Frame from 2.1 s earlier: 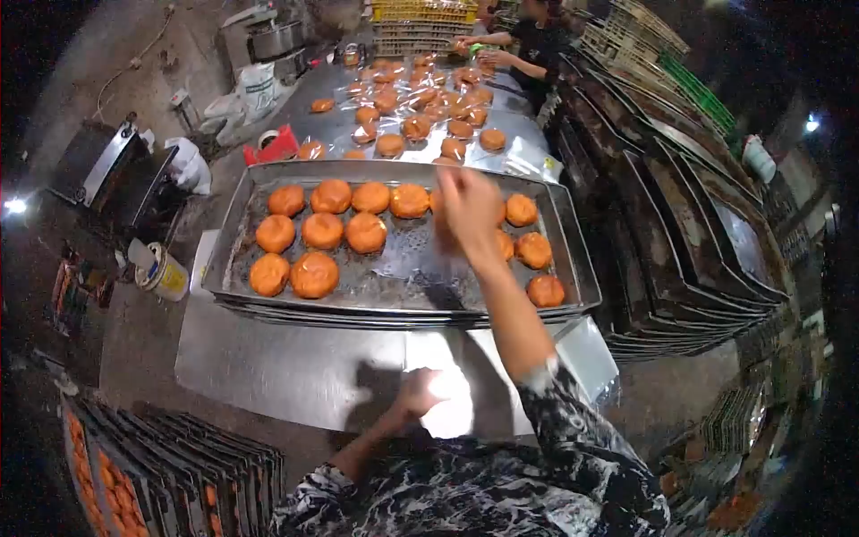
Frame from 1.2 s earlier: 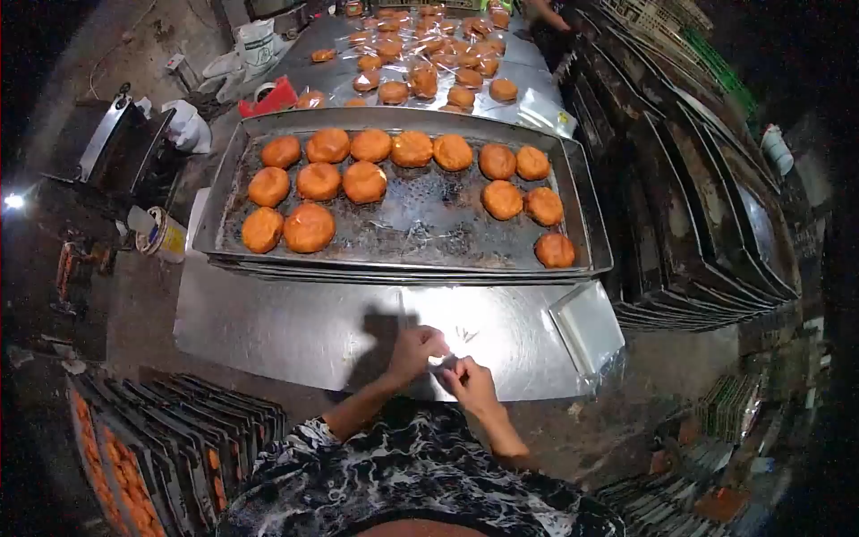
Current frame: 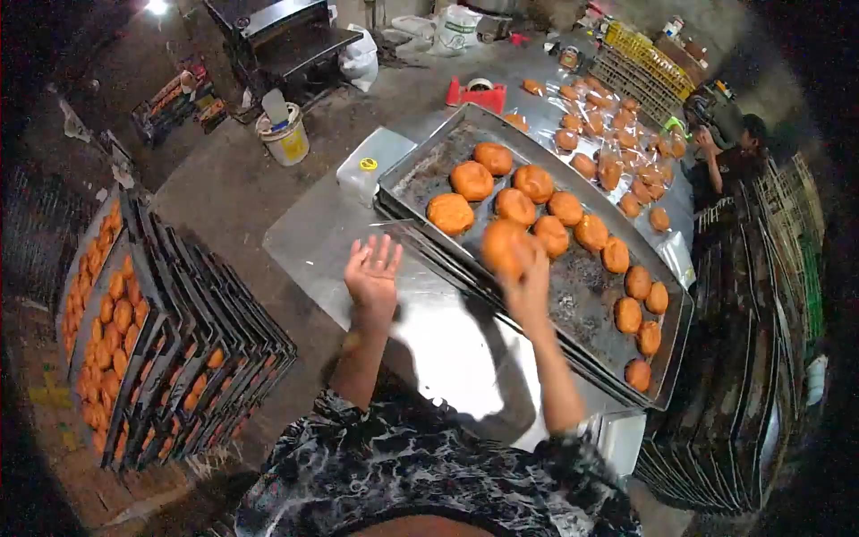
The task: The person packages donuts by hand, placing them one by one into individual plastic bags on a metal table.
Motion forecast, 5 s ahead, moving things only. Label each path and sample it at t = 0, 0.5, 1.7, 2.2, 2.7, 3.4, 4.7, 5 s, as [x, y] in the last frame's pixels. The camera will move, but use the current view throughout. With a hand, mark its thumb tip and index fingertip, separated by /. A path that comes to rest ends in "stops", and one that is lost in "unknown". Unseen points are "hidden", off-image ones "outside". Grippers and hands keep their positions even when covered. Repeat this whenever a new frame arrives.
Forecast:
golden donut: [507, 247] [533, 337] hidden hidden hidden hidden hidden hidden
golden donut: [550, 236] [550, 236] [550, 236] [550, 236] [551, 234] [534, 311] hidden hidden
golden donut: [650, 337] [650, 337] [650, 337] [650, 337] [650, 337] [650, 337] [650, 337] [637, 317]
clear plastic bag: [384, 250] [536, 319] hidden hidden hidden hidden hidden hidden
clear plastic bag: hidden hidden [536, 423] [539, 378] [446, 232] [555, 323] hidden hidden
clear plastic bag: hidden hidden hidden hidden hidden hidden [572, 301] [532, 266]
left hand: [378, 252]/[373, 238] [524, 340]/[536, 323] [542, 418]/[538, 416] [558, 387]/[564, 385] [456, 235]/[459, 225] [550, 351]/[560, 351] [559, 305]/[564, 298] [525, 264]/[511, 249]
right hand: [498, 273]/[505, 245] [538, 368]/[555, 352] [543, 434]/[544, 437] [549, 398]/[549, 388] [534, 251]/[553, 242] [569, 349]/[589, 336] [614, 354]/[630, 340] [628, 324]/[644, 311]

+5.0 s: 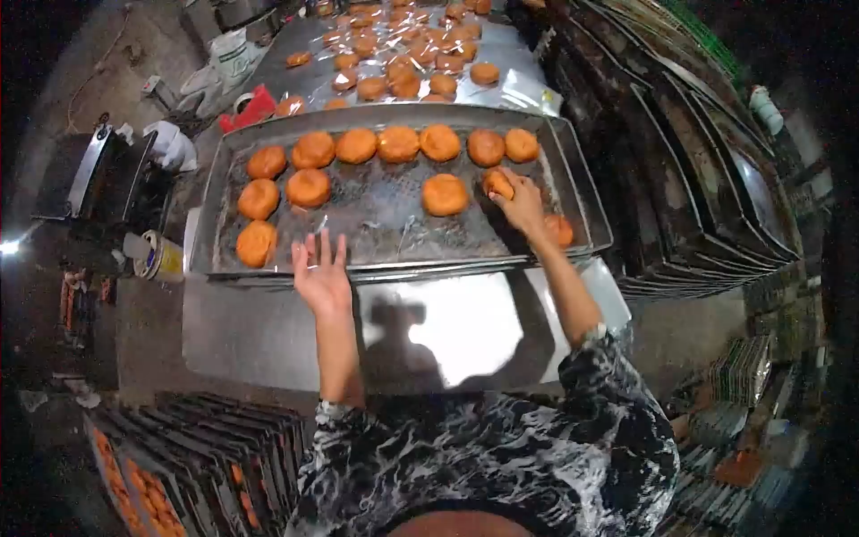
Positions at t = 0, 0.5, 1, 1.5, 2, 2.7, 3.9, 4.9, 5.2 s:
golden donut: [498, 184] [391, 262] hidden hidden hidden hidden hidden hidden hidden
golden donut: [558, 231] [558, 231] [558, 231] [558, 231] [558, 231] [558, 231] [558, 231] [558, 231] [523, 232]
clear plastic bag: [322, 239] [385, 245] hidden hidden hidden hidden hidden hidden hidden
clear plastic bag: hidden hidden hidden [433, 326] [446, 338] [358, 270] hidden hidden hidden
clear plastic bag: hidden hidden hidden hidden hidden hidden [426, 340] [407, 254] [329, 258]
left hand: [305, 247]/[298, 239] [389, 268]/[414, 245] [424, 355]/[428, 337] [419, 343]/[428, 333] [451, 346]/[454, 340] [356, 268]/[362, 249] [421, 346]/[422, 339] [402, 265]/[407, 253] [314, 260]/[317, 249]
right hand: [489, 200]/[499, 175] [401, 297]/[416, 263] [421, 278]/[421, 261] [444, 383]/[448, 373] [446, 361]/[448, 350] [401, 279]/[397, 264] [425, 341]/[422, 327] [510, 255]/[509, 240] [508, 243]/[526, 225]

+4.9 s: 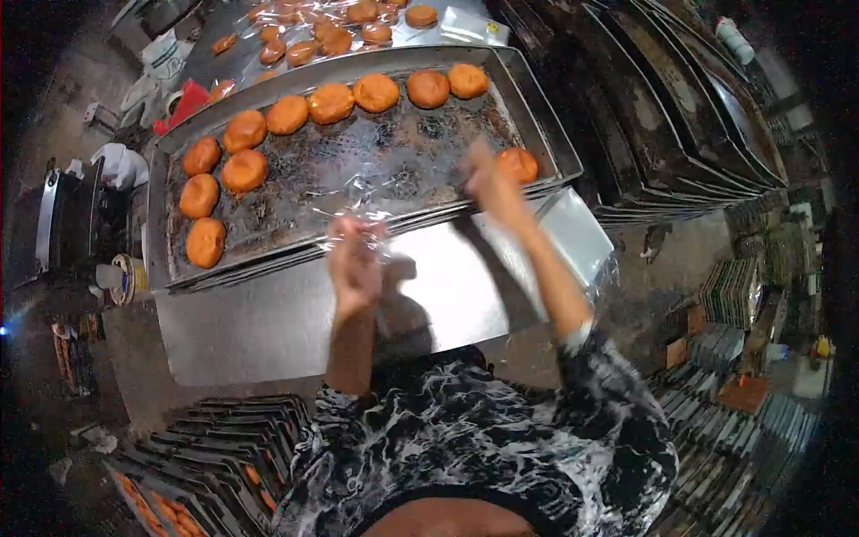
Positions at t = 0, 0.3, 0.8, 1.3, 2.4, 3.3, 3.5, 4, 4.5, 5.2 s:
golden donut: [517, 166] [477, 169] [323, 236] hidden hidden hidden hidden hidden hidden hidden
golden donut: [467, 81] [467, 81] [467, 81] [467, 81] [467, 81] [363, 251] [435, 172] hidden hidden hidden
golden donut: [427, 89] [427, 89] [427, 89] [427, 89] [427, 89] [427, 89] [427, 89] [427, 89] [427, 89] [322, 230]
clear plastic bag: [353, 215] [271, 238] [297, 232] hidden hidden hidden hidden hidden hidden hidden
clear plastic bag: hidden hidden hidden [399, 310] [349, 180] [375, 273] [446, 186] hidden hidden hidden
clear plastic bag: hidden hidden hidden hidden hidden hidden [435, 303] [454, 290] [434, 180] [282, 218]
left hand: [349, 227]/[354, 213] [255, 244]/[258, 231] [344, 262]/[354, 238] [403, 314]/[402, 303] [370, 178]/[371, 165] [377, 280]/[401, 260] [458, 315]/[453, 300] [457, 295]/[455, 292] [444, 259]/[437, 244] [287, 231]/[286, 205]
right hand: [467, 195]/[463, 179] [463, 183]/[481, 160] [348, 226]/[360, 204] [393, 325]/[390, 312] [441, 163]/[443, 132] [399, 299]/[414, 266] [451, 165]/[449, 151] [467, 301]/[474, 302] [468, 207]/[445, 195] [331, 251]/[315, 226]

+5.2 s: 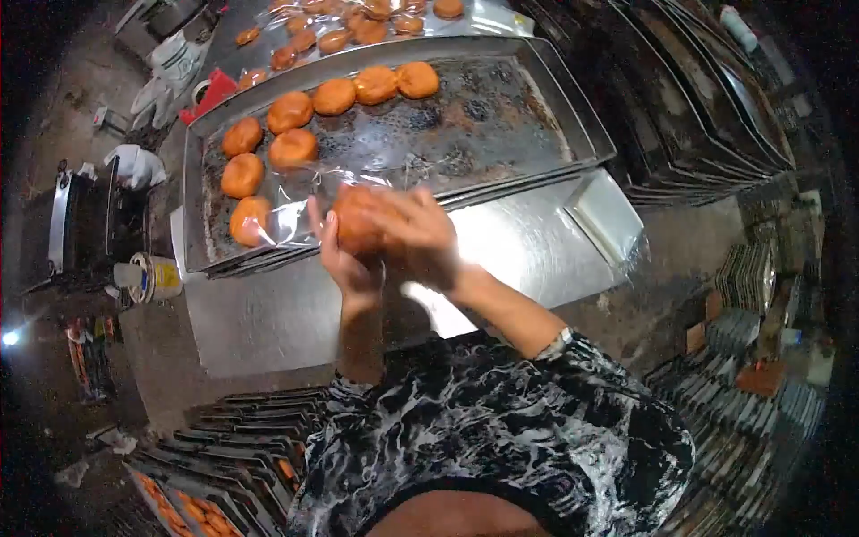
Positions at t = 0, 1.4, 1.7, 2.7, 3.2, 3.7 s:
golden donut: [416, 79] [416, 79] [415, 77] [411, 50] hidden hidden
clear plastic bag: hidden [457, 158] [304, 207] [421, 52] hidden hidden
clear plastic bag: hidden hidden hidden hidden [444, 269] [428, 235]
left hand: [335, 220]/[328, 194] [477, 233]/[458, 209] [300, 198]/[292, 186] [464, 285]/[458, 272] [441, 281]/[442, 272] [449, 269]/[441, 254]
right hand: [382, 240]/[368, 216] [511, 172]/[480, 168] [392, 115]/[406, 78] [428, 77]/[432, 69] [459, 314]/[458, 302] [459, 233]/[441, 216]

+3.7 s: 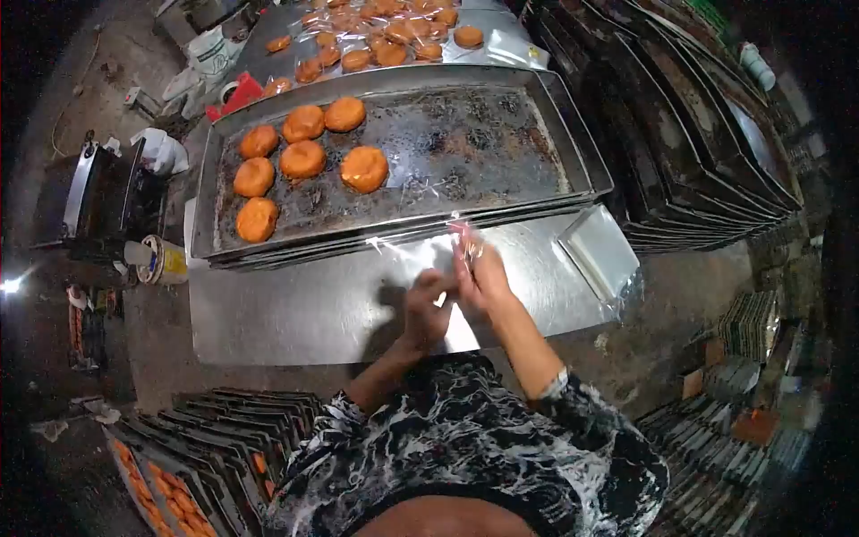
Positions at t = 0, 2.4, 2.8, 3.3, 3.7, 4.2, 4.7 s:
golden donut: [256, 219] [256, 219] [251, 218] [352, 214] hidden hidden hidden
clear plastic bag: hidden [299, 252] [195, 302] [362, 211] hidden hidden hidden
clear plastic bag: hidden hidden hidden hidden hidden [456, 303] [218, 249]
left hand: [446, 286]/[440, 272] [281, 275]/[289, 253] [183, 296]/[183, 292] [354, 228]/[379, 217] [449, 320]/[450, 311] [459, 302]/[454, 303] [215, 250]/[219, 229]
right hand: [460, 253]/[444, 237] [328, 244]/[313, 250] [242, 241]/[242, 206] [375, 235]/[400, 186] [402, 193]/[411, 156] [469, 310]/[465, 304] [266, 191]/[247, 176]

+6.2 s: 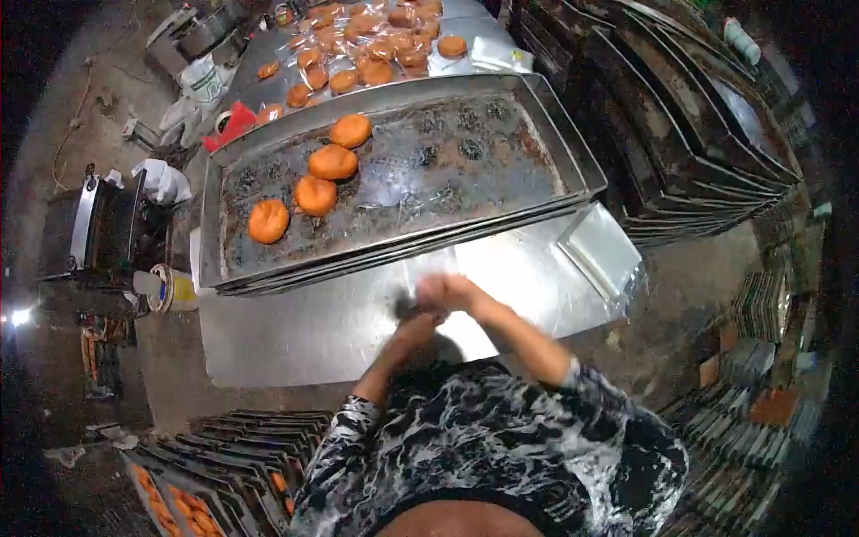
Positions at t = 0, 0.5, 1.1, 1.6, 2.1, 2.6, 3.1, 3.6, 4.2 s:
golden donut: [315, 195] [315, 195] [310, 183] [316, 234] [328, 259] hidden hidden hidden hidden
golden donut: [333, 162] [333, 162] [333, 162] [333, 162] [333, 162] [333, 162] [333, 162] [306, 173] [309, 239]
clear plastic bag: hidden [463, 301] [254, 281] [291, 234] [312, 246] hidden hidden hidden hidden
clear plastic bag: hidden hidden hidden hidden hidden hidden [406, 312] [249, 268] [304, 239]
left hand: [436, 331]/[440, 318] [466, 307]/[463, 303] [239, 280]/[237, 272] [306, 251]/[316, 235] [290, 261]/[315, 241] [417, 317]/[417, 306] [403, 316]/[402, 312] [243, 267]/[248, 258] [280, 257]/[306, 220]
right hand: [418, 292]/[413, 266] [473, 315]/[469, 300] [304, 210]/[309, 179] [329, 269]/[321, 235] [334, 298]/[331, 270] [352, 166]/[368, 137] [414, 318]/[410, 306] [301, 234]/[301, 192] [316, 278]/[306, 251]

